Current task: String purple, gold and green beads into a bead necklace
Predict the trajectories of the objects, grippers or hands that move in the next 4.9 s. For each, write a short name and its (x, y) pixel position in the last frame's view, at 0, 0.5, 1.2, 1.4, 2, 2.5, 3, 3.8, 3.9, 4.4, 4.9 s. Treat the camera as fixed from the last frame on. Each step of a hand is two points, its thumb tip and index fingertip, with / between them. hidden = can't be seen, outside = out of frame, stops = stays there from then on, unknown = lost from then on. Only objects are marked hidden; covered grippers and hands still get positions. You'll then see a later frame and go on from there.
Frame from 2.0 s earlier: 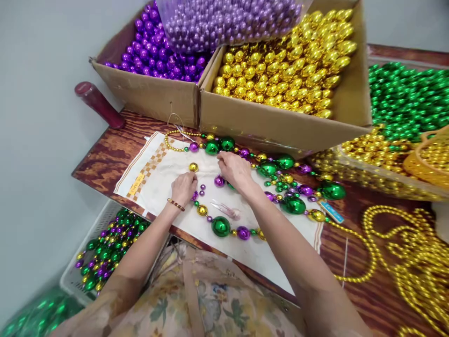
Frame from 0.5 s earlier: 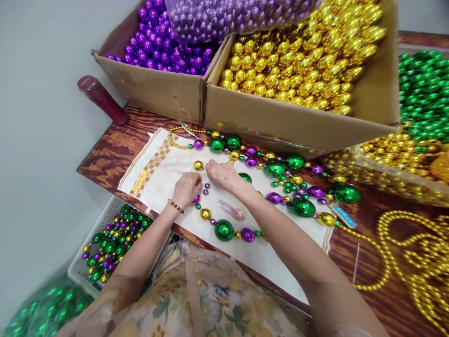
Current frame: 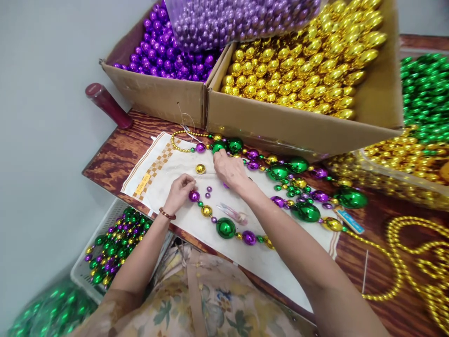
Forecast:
purple, gold and green bead necklace with open ends: (249, 238) (236, 227) (237, 227) (237, 228) (240, 228) (241, 228) (240, 228) (248, 230) (246, 230) (252, 234) (251, 234)
left hand: (195, 182)/(194, 183) (188, 167)/(189, 168) (189, 169)/(189, 168) (187, 167)/(188, 167) (228, 178)/(230, 175) (262, 188)/(262, 173) (266, 179)/(266, 180) (277, 178)/(270, 178) (276, 177)/(269, 177) (271, 180)/(265, 178) (268, 181)/(262, 178)
right hand: (218, 159)/(216, 159) (214, 159)/(212, 160) (256, 179)/(252, 175) (252, 179)/(249, 175) (256, 174)/(253, 177) (271, 167)/(269, 171) (270, 168)/(269, 173) (301, 192)/(294, 195) (312, 210)/(305, 212) (400, 289)/(386, 290) (344, 323)/(337, 321)

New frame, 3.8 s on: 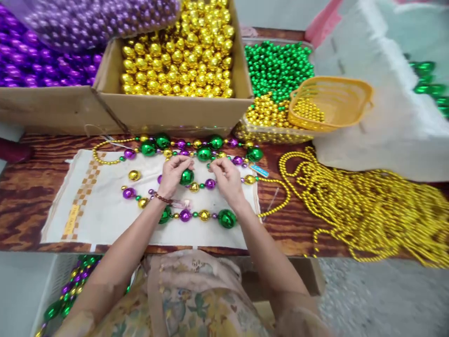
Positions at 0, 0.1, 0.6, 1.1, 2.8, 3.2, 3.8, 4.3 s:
left hand: (192, 160)/(191, 162) (192, 160)/(190, 161) (189, 164)/(187, 163) (188, 166)/(184, 165) (181, 166)/(183, 164) (182, 165)/(185, 168) (178, 168)/(178, 159) unknown
right hand: (212, 165)/(211, 169) (224, 175)/(222, 179) (288, 203)/(284, 207) (271, 243)/(269, 244) (132, 162)/(136, 161) (133, 157)/(139, 162) (102, 157)/(105, 160) (92, 146)/(96, 151)

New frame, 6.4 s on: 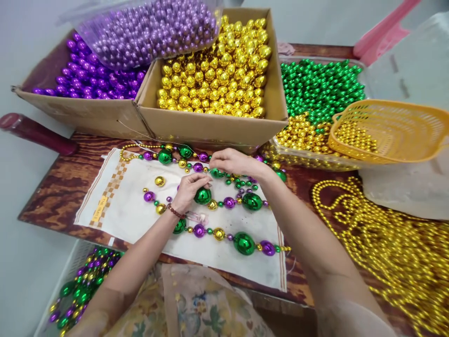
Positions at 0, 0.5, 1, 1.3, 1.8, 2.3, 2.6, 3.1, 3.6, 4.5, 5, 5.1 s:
left hand: (212, 179)/(210, 180) (210, 177)/(209, 178) (210, 177)/(209, 179) (217, 181)/(213, 186) (223, 180)/(220, 184) (229, 180)/(225, 181) (227, 179)/(227, 180) (219, 181)/(216, 179) (217, 182)/(214, 183) (218, 183)/(216, 182) stops
right hand: (213, 168)/(214, 173) (211, 183)/(210, 187) (212, 189)/(211, 193) (221, 183)/(214, 178) (223, 176)/(221, 182) (232, 171)/(230, 176) (234, 171)/(233, 176) (220, 172)/(224, 180) (220, 172)/(221, 178) (218, 180)/(215, 184) stops

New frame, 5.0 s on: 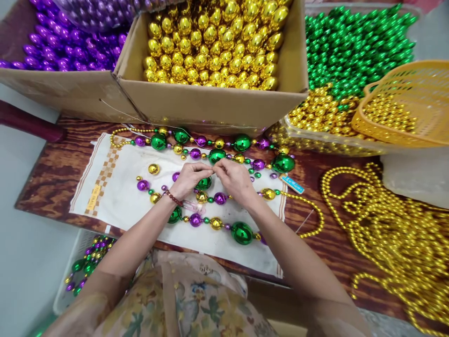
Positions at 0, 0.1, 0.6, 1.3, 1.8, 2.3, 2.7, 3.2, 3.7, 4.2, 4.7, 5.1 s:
long thin beading wire: (175, 126) (175, 127) (174, 126) (174, 127) (175, 127) (174, 125) (178, 126) (170, 127) (171, 130) (166, 131) stops
left hand: (216, 174)/(215, 172) (216, 173)/(215, 173) (213, 170)/(213, 173) (212, 168)/(212, 171) (215, 168)/(214, 172) (216, 170)/(217, 168) (215, 177)/(217, 174) (208, 174)/(212, 168) (215, 163)/(214, 166) (213, 160)/(211, 163) (215, 165)/(211, 168) (210, 162)/(208, 166)
right hand: (215, 167)/(213, 171) (215, 167)/(214, 172) (211, 166)/(213, 173) (215, 166)/(213, 167) (221, 162)/(220, 167) (221, 156)/(222, 161) (230, 145)/(236, 152) (220, 153)/(223, 160) (225, 154)/(227, 160) (216, 160)/(215, 163) (213, 168)/(209, 169) (215, 162)/(212, 166)

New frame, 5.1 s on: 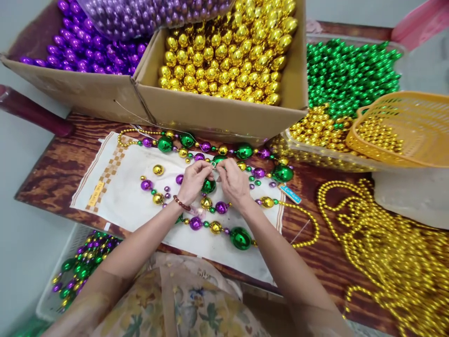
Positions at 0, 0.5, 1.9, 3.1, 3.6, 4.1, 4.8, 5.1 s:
small pink thread snips: (196, 211) (196, 211) (196, 211) (196, 211) (196, 211) (196, 211) (189, 203) (201, 199)
long thin beading wire: (177, 132) (177, 131) (176, 132) (183, 132) (172, 131) (168, 134) (162, 132) (165, 131)
left hand: (215, 167)/(213, 170) (219, 169)/(215, 172) (216, 169)/(214, 173) (227, 177)/(225, 180) (219, 177)/(218, 179) (214, 181)/(216, 186) (206, 171)/(207, 174) (206, 171)/(206, 174)
right hand: (219, 167)/(216, 170) (218, 166)/(216, 169) (219, 167)/(219, 169) (236, 169)/(232, 174) (289, 224)/(284, 224) (212, 201)/(210, 205) (193, 205)/(193, 206) (212, 209)/(208, 208)

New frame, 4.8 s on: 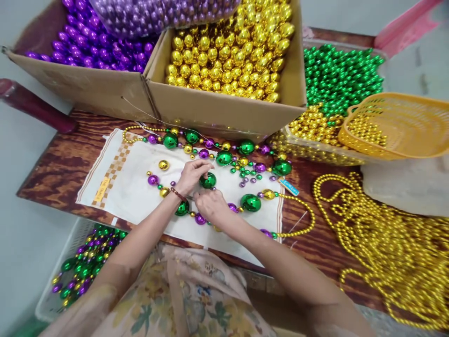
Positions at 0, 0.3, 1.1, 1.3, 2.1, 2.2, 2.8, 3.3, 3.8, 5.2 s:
small pink thread snips: (196, 197) (208, 193) (229, 176) (227, 173) (260, 168) (295, 170) (274, 168) (190, 130) (207, 130) (173, 129)
long thin beading wire: (172, 127) (175, 127) (183, 124) (183, 125) (177, 123) (178, 122) (181, 122) (171, 123) (172, 127) (159, 123)
right hand: (200, 199)/(199, 200) (219, 201)/(214, 201) (229, 175)/(224, 178) (228, 173)/(223, 177) (266, 172)/(261, 169) (292, 174)/(288, 172) (280, 173)/(279, 167) (194, 133)/(194, 132) (202, 131)/(207, 133) (176, 127)/(177, 130)

